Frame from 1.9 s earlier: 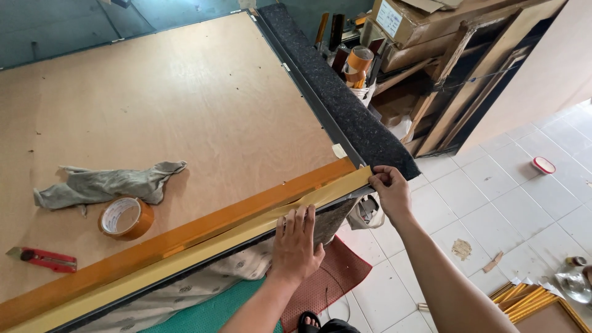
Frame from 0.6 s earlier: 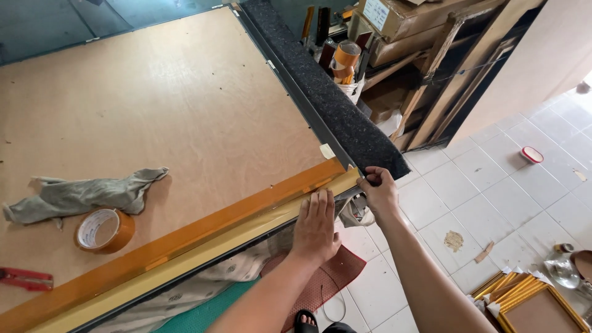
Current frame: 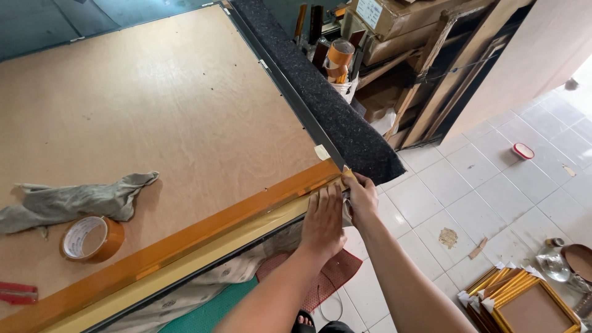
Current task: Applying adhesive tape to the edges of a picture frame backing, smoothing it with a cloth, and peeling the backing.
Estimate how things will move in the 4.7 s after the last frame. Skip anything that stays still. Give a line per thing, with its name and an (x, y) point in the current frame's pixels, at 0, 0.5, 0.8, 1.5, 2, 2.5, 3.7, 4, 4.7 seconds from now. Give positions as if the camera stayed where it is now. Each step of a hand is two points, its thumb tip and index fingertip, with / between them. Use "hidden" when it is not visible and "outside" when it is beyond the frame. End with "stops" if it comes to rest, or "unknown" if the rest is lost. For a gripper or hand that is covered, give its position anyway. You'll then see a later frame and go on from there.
grey cloth rag: (78, 203) (78, 203) (78, 203) (78, 203) (78, 203) (53, 201) (210, 274) (253, 239) (294, 228)
yellow tape strip: (194, 261) (194, 261) (171, 270) (157, 271) (198, 256) stops
left hand: (341, 231)/(336, 185) (340, 229)/(337, 183) (302, 251)/(300, 207) (220, 287)/(199, 252) outside/(64, 324) outside (195, 314)/(195, 306) (183, 330)/outside (209, 307)/(204, 308)
right hand: (345, 178)/(354, 176) (341, 177)/(353, 177) (342, 179)/(353, 178) (328, 196)/(346, 178) (154, 222)/(154, 209) (73, 194)/(89, 200) (160, 306)/(138, 284) (243, 255)/(219, 240) (297, 225)/(306, 198)

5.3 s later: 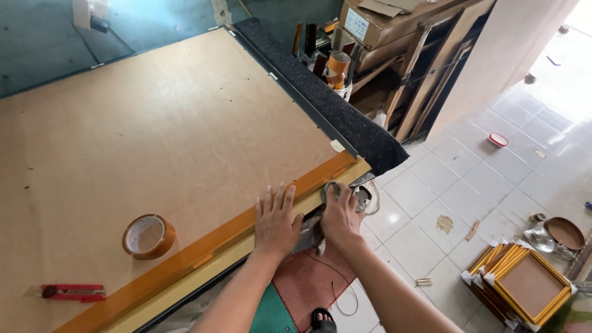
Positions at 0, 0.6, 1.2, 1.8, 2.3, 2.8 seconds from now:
grey cloth rag: (324, 211) (324, 210) (351, 187) (359, 185) (335, 190) (319, 211)
left hand: (301, 213)/(293, 187) (306, 215)/(294, 188) (307, 216)/(296, 187) (308, 214)/(296, 185) (305, 215)/(294, 183) (255, 266)/(231, 239)
right hand: (330, 213)/(328, 186) (334, 220)/(322, 192) (351, 203)/(349, 175) (339, 201)/(344, 175) (330, 193)/(328, 186) (318, 206)/(314, 195)

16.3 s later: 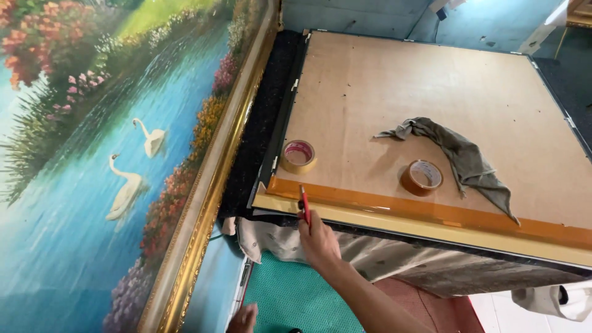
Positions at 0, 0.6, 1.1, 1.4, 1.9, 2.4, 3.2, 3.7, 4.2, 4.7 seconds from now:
red utility knife: (305, 207) (268, 210) (269, 208) (269, 211) (273, 213) (275, 215) (282, 219) (282, 226) (334, 228) (535, 271)
left hand: (253, 311)/(256, 309) (263, 198)/(257, 194) (263, 198)/(257, 193) (264, 198)/(257, 192) (266, 198)/(256, 193) (261, 190)/(255, 196) (261, 192)/(253, 196) (264, 197)/(254, 195) (257, 199)/(255, 190) (427, 250)/(412, 217)
right hand: (303, 221)/(300, 220) (263, 223)/(274, 232) (263, 219)/(273, 229) (262, 224)/(272, 233) (265, 224)/(271, 235) (271, 226)/(275, 238) (279, 231)/(280, 245) (279, 239)/(280, 254) (333, 240)/(323, 238) (528, 282)/(516, 270)

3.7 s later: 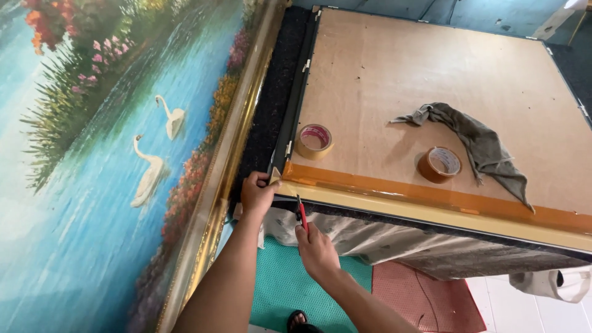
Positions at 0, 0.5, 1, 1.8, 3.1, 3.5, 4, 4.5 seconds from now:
red utility knife: (302, 214) (356, 217) (550, 259) outside outside outside outside outside
left hand: (278, 183)/(268, 181) (272, 186)/(270, 177) (446, 239)/(433, 206) outside outside outside outside outside
right hand: (300, 227)/(300, 242) (356, 229)/(344, 227) (544, 270)/(531, 259) outside outside outside outside outside

